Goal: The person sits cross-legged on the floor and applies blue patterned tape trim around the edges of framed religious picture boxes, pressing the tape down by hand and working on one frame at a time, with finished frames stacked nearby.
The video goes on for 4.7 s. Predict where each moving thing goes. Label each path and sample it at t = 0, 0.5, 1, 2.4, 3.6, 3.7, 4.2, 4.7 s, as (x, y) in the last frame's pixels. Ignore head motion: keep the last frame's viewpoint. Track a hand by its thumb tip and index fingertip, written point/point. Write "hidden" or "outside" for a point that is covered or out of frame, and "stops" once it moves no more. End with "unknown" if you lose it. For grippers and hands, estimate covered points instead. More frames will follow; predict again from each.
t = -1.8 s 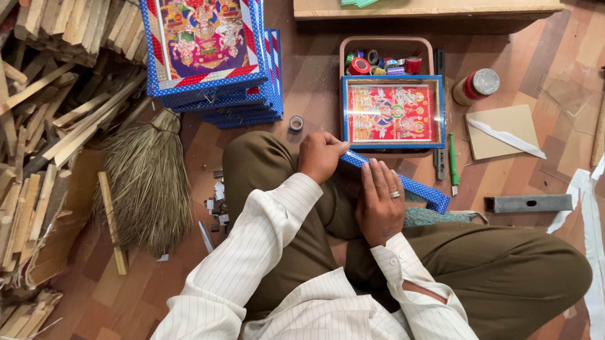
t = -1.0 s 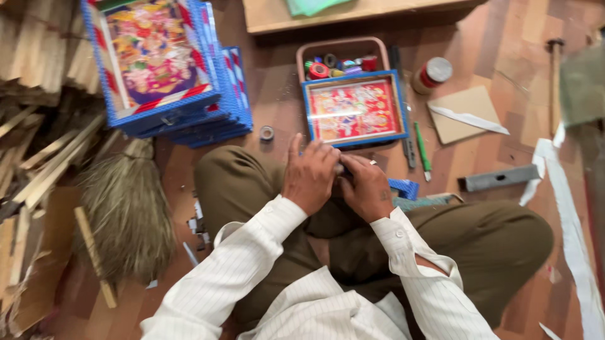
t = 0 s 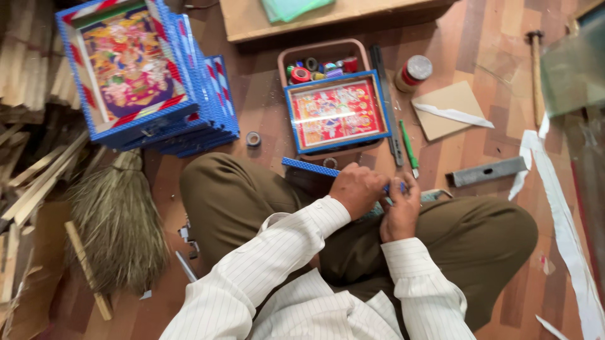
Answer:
blue-trimmed picture frame with green border: (326, 174) (342, 174) (349, 132) (347, 113) (352, 114) (352, 114) (350, 115) (347, 115)
small tape roll: hidden hidden (397, 185) (302, 166) hidden hidden hidden hidden
left hand: (383, 193)/(377, 190) (292, 165)/(293, 159) (304, 97)/(299, 85) (314, 173)/(304, 173) (321, 161)/(315, 160) stops
right hand: (398, 182)/(404, 174) (392, 174)/(396, 164) (392, 159)/(388, 153) (375, 142)/(370, 144) (388, 160)/(390, 155) (388, 159)/(390, 156) (385, 159)/(388, 157) (385, 155)/(390, 146)

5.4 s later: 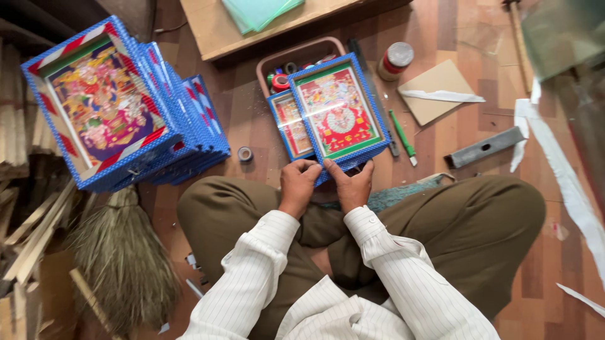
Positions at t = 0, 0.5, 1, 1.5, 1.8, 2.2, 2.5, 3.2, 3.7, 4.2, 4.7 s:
blue-trimmed picture frame with green border: (338, 110) (337, 114) (337, 122) (345, 113) (349, 109) (350, 108) (348, 109) (343, 109) (346, 111) (353, 104) (358, 162)
small tape roll: hidden hidden hidden hidden hidden hidden hidden hidden (249, 153) (251, 144) (255, 134)
thin grey cutter blade: hidden (421, 131) (406, 104) (390, 75) (342, 181) (338, 183) (331, 178) (288, 176) stops
left hand: (318, 164)/(317, 165) (316, 169)/(317, 168) (316, 179)/(315, 178) (326, 172)/(324, 168) (329, 165)/(330, 162) (330, 164)/(331, 161) (327, 164)/(331, 164) (263, 120)/(231, 93) (266, 125)/(249, 107) (268, 105)/(251, 90) (323, 175)/(309, 158)
right hand: (329, 163)/(363, 156) (419, 107)/(423, 106) (385, 99)/(392, 96) (400, 87)/(401, 77) (351, 180)/(347, 168) (346, 183)/(343, 172) (340, 185)/(336, 174) (335, 162)/(344, 147) (358, 155)/(371, 150) (348, 141)/(352, 132) (396, 173)/(396, 157)

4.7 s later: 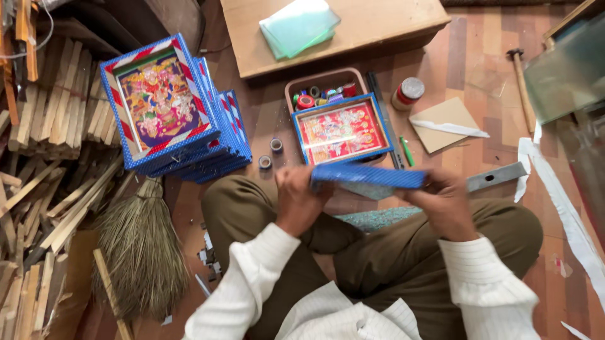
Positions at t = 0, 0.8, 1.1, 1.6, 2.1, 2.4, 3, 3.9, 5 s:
blue-trimmed picture frame with green border: (369, 178) (369, 189) (369, 192) (348, 192) (355, 194) (358, 194) (365, 192) (351, 190) (359, 180)
left hand: (336, 186)/(324, 169) (371, 189)/(362, 175) (369, 185)/(357, 188) (325, 193)/(318, 185) (324, 190)/(326, 186) (326, 185)/(328, 188) (328, 186)/(331, 190) (317, 189)/(320, 188) (328, 184)/(327, 183)
right hand: (403, 190)/(404, 176) (388, 182)/(384, 185) (384, 187)/(382, 185) (384, 185)/(381, 186) (393, 187)/(390, 186) (396, 187)/(394, 185) (346, 213)/(333, 193) (432, 154)/(433, 150) (432, 150)/(428, 147)

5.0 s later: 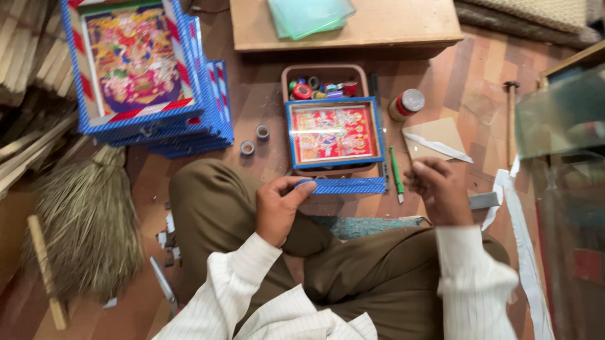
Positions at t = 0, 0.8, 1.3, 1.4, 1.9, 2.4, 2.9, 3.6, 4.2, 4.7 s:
blue-trimmed picture frame with green border: (342, 185) (348, 198) (347, 201) (347, 203) (348, 203) (350, 206) (350, 208) (351, 212) (349, 204) (333, 203)
thin shiny strip: (408, 153) (359, 213) (347, 188) (347, 189) (347, 194) (347, 201) (346, 200) (342, 196) (373, 187) (398, 180)
left hand: (310, 184)/(310, 182) (312, 195)/(314, 194) (313, 197)/(314, 195) (314, 199)/(316, 198) (315, 199)/(317, 198) (316, 202)/(316, 200) (316, 206)/(318, 204) (316, 209)/(317, 208) (315, 199)/(318, 197) (318, 199)/(318, 198)
right hand: (419, 166)/(415, 163) (369, 231)/(368, 217) (365, 213)/(361, 204) (363, 213)/(358, 204) (354, 229)/(356, 217) (345, 236)/(347, 224) (346, 234)/(347, 221) (341, 227)/(341, 215) (423, 166)/(430, 158) (330, 197)/(337, 194)

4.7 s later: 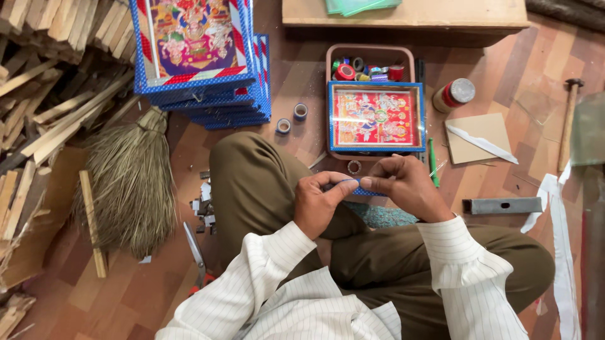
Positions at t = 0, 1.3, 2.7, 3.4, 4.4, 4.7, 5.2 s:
blue-trimmed picture frame with green border: (367, 189) (367, 189) (374, 199) (376, 187) stops
left hand: (352, 183)/(352, 183) (356, 205)/(360, 175) (393, 193)/(379, 188) (369, 195)/(372, 177) (360, 187)/(367, 174) stops
right hand: (364, 183)/(371, 181) (368, 196)/(367, 175) (398, 213)/(414, 203) (389, 197)/(389, 181) (392, 198)/(407, 180) (419, 194)/(407, 180) (415, 193)/(411, 179)

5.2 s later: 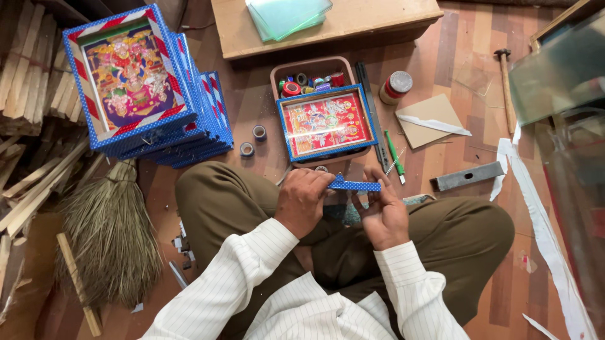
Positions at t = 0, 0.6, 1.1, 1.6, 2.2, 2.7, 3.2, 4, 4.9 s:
blue-trimmed picture frame with green border: (345, 186) (346, 185) (347, 188) (348, 190) (340, 186) (342, 195) (337, 197) (355, 191) (336, 118)
left hand: (328, 191)/(332, 176) (332, 188)/(336, 168) (330, 191)/(343, 171) (329, 193)/(344, 174) (329, 189)/(339, 168) (346, 184)/(341, 185) (346, 187)/(340, 185) (337, 196)/(344, 188) (293, 149)/(289, 135)
right hand: (385, 184)/(378, 172) (319, 224)/(329, 227) (316, 228)/(327, 228) (312, 235)/(327, 233) (339, 209)/(342, 191) (352, 200)/(352, 179) (350, 200)/(345, 187) (366, 197)/(366, 180) (387, 125)/(381, 125)

